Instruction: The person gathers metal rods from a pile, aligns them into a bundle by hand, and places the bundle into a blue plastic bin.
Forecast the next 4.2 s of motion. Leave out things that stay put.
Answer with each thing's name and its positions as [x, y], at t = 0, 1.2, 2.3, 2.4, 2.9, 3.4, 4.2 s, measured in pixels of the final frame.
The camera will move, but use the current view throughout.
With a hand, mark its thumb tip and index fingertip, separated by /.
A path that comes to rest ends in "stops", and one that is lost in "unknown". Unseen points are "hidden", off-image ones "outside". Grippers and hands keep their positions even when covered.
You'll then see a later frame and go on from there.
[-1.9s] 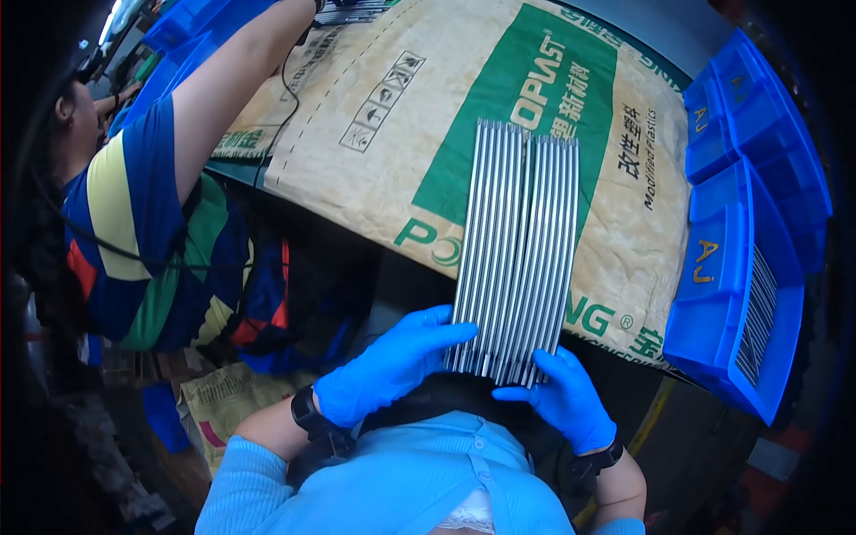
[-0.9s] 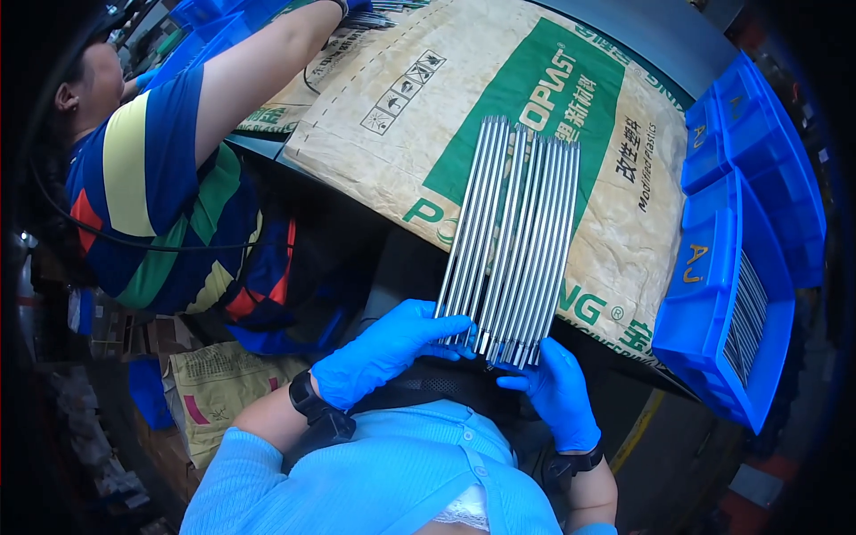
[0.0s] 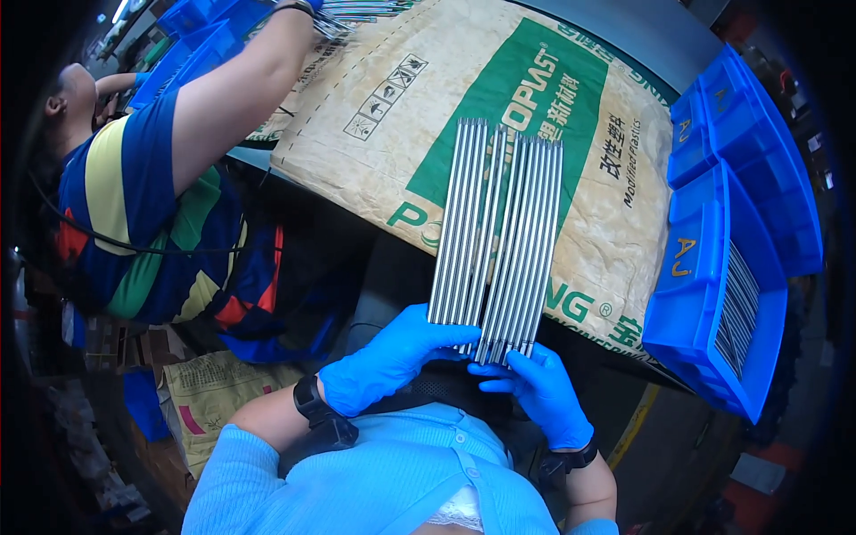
left hand: [474, 328]/[482, 321] [460, 323]/[468, 314] [458, 326]/[469, 311] [458, 325]/[470, 311] [459, 324]/[471, 312] [452, 317]/[468, 313] [488, 314]/[510, 315]
right hand: [513, 351]/[491, 339] [477, 356]/[473, 345] [492, 356]/[491, 343] [490, 357]/[492, 344] [494, 358]/[492, 344] [491, 360]/[482, 345] [482, 342]/[462, 342]

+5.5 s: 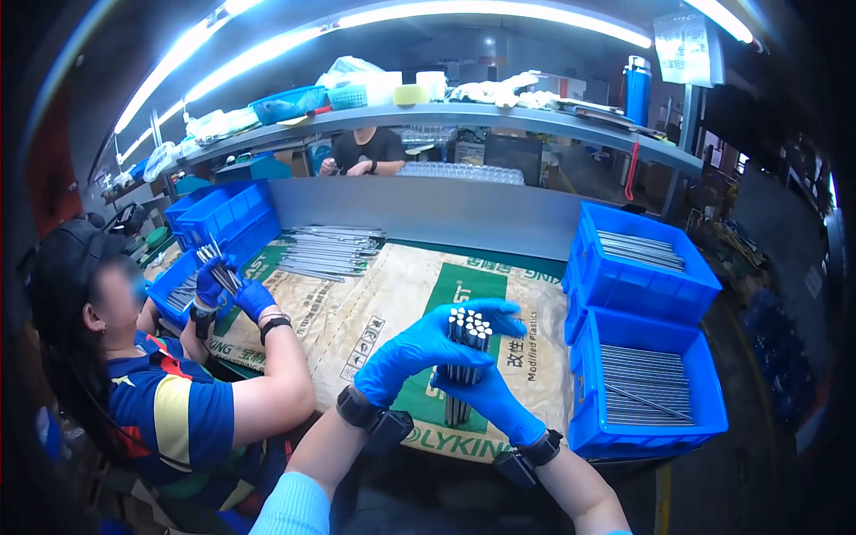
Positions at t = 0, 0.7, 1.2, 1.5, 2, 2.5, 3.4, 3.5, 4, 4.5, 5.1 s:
bundle of metal rods: [463, 364] [409, 379] [389, 379] [390, 378] [393, 376] [411, 369] [473, 445] [471, 448] [450, 450] stops
left hand: [491, 358]/[507, 316] [412, 376]/[418, 359] [380, 369]/[387, 361] [375, 369]/[384, 362] [376, 374]/[394, 356] [400, 354]/[415, 335] [476, 473]/[487, 480] [473, 477]/[482, 482] [436, 473]/[446, 473] [424, 472]/[446, 473] [446, 474]/[456, 473]
right hand: [439, 376]/[441, 360] [427, 423]/[429, 406] [423, 423]/[427, 408] [423, 423]/[427, 407] [424, 423]/[428, 407] [427, 416]/[433, 401] [463, 490]/[456, 494] [456, 493]/[444, 495] [465, 494]/[446, 491] stops

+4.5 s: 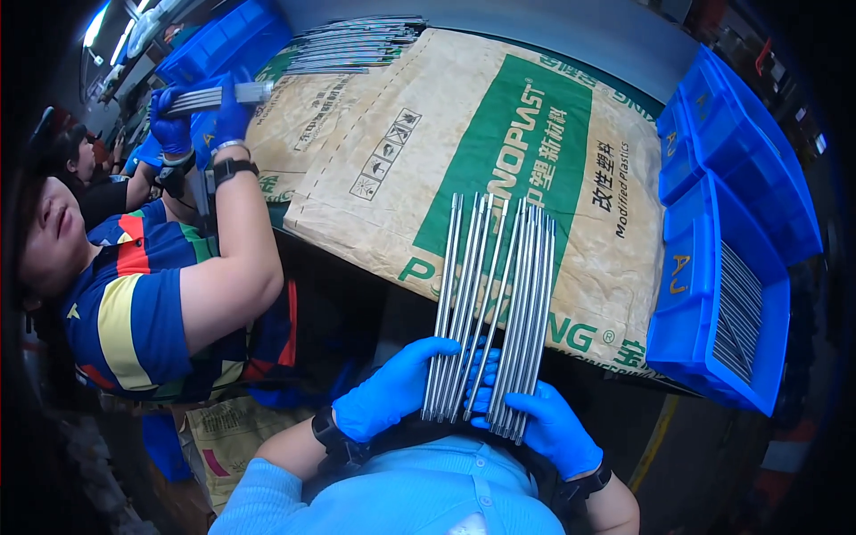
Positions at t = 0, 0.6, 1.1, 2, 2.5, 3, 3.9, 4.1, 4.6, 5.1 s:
bundle of metal rods: [492, 316] [500, 315] [498, 314] [494, 316] [492, 315] [504, 314] [522, 188] [613, 237] [611, 208] [601, 170]
single metal rod: [734, 341] [734, 341] [734, 341] [734, 341] [734, 341] [734, 341] [734, 341] [734, 341] [714, 318] [709, 261]
left hand: [458, 345]/[487, 347] [488, 354]/[500, 348] [483, 347]/[496, 343] [479, 349]/[491, 342] [478, 349]/[493, 345] [495, 361]/[507, 364] [599, 155]/[594, 129] [641, 240]/[619, 190] [625, 201]/[586, 145] [620, 185]/[576, 134]
right hand: [511, 395]/[489, 377] [507, 394]/[488, 377] [513, 398]/[499, 380] [499, 399]/[492, 377] [494, 400]/[492, 373] [484, 377]/[456, 374] [514, 302]/[522, 283] [611, 345]/[624, 315] [723, 326]/[720, 320] [721, 274]/[721, 264]

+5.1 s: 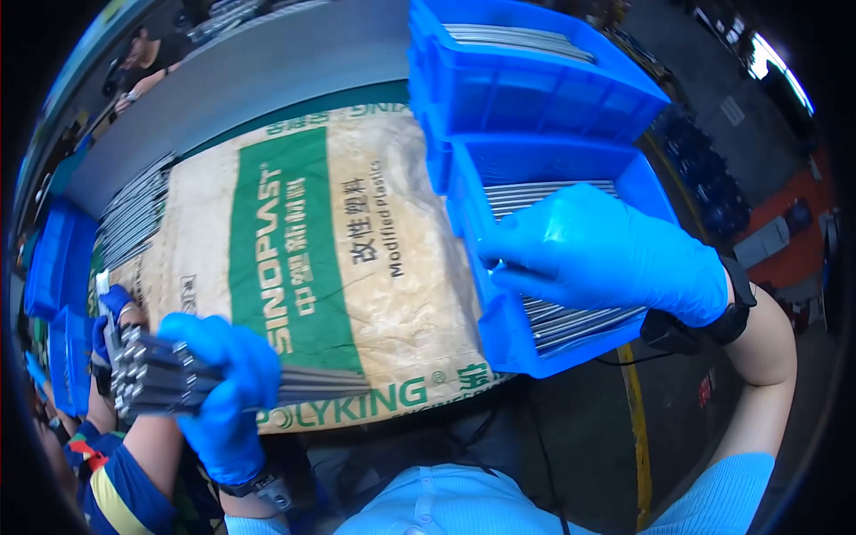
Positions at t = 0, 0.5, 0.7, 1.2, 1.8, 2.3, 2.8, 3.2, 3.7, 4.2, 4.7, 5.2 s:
bundle of metal rods: [227, 381] [284, 405] [233, 382] [437, 305] [601, 199] [583, 184] [577, 188] [576, 191] [571, 190] [573, 199] [574, 209] hidden
left hand: [234, 402]/[202, 350] [296, 443]/[262, 412] [263, 431]/[236, 359] [293, 411]/[279, 351] [316, 386]/[306, 371] stops
right hand: [517, 271]/[514, 258] [302, 441]/[262, 401] [276, 426]/[248, 394] [490, 405]/[433, 342] [578, 204]/[572, 192] [564, 197]/[556, 176] [563, 201]/[555, 183] [563, 199]/[554, 186] [561, 193]/[552, 183] [562, 207]/[554, 192] [569, 236]/[562, 204] [581, 287]/[573, 261]

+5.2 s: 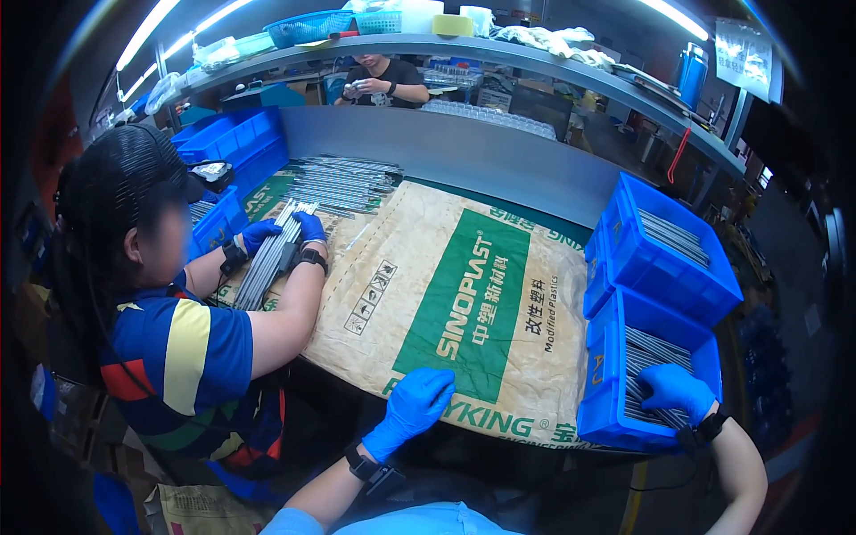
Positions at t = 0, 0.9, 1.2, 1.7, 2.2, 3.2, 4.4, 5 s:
left hand: [451, 389]/[451, 376] [453, 391]/[454, 380] [452, 393]/[454, 381] [440, 386]/[445, 376] [437, 387]/[442, 378] [439, 389]/[444, 378] [410, 356]/[402, 334] [415, 364]/[411, 345]
right hand: [643, 406]/[644, 389] [646, 423]/[646, 416] [653, 403]/[654, 399] [650, 359]/[647, 357] [662, 403]/[663, 384] [666, 353]/[667, 354] [392, 260]/[391, 249] [385, 214]/[388, 208]

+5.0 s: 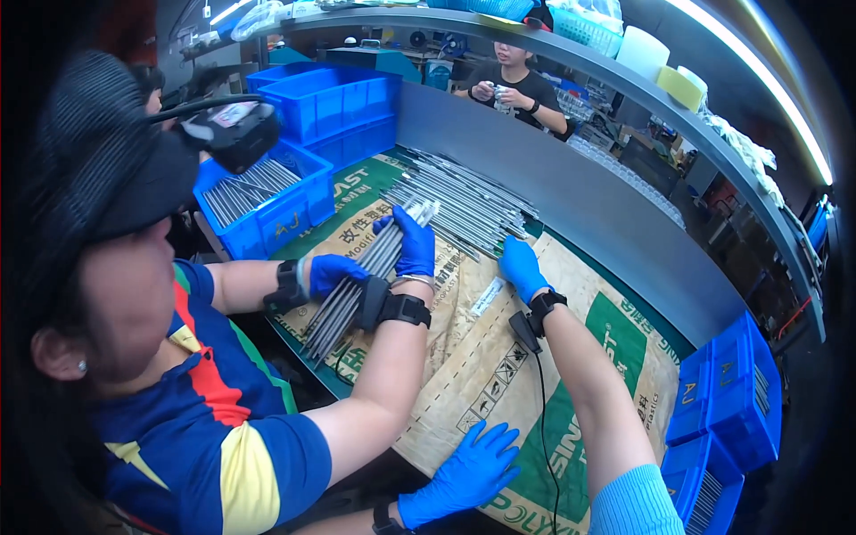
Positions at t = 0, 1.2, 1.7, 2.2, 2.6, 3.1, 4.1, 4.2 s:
bundle of metal rods: [448, 225] [448, 225] [448, 225] [425, 225] [429, 222] [568, 348] outside outside
left hand: [514, 471]/[515, 448] [512, 472]/[512, 450] [512, 472]/[514, 446] [512, 472]/[515, 447] [514, 466]/[516, 445] [507, 456]/[506, 439] [652, 473]/[657, 447] [650, 470]/[654, 444]
right hand: [501, 258]/[505, 251] [453, 261]/[477, 248] [453, 261]/[465, 252] [445, 252]/[448, 248] [453, 238]/[453, 237] [625, 314]/[624, 312] [641, 448]/[644, 420] [641, 448]/[638, 419]

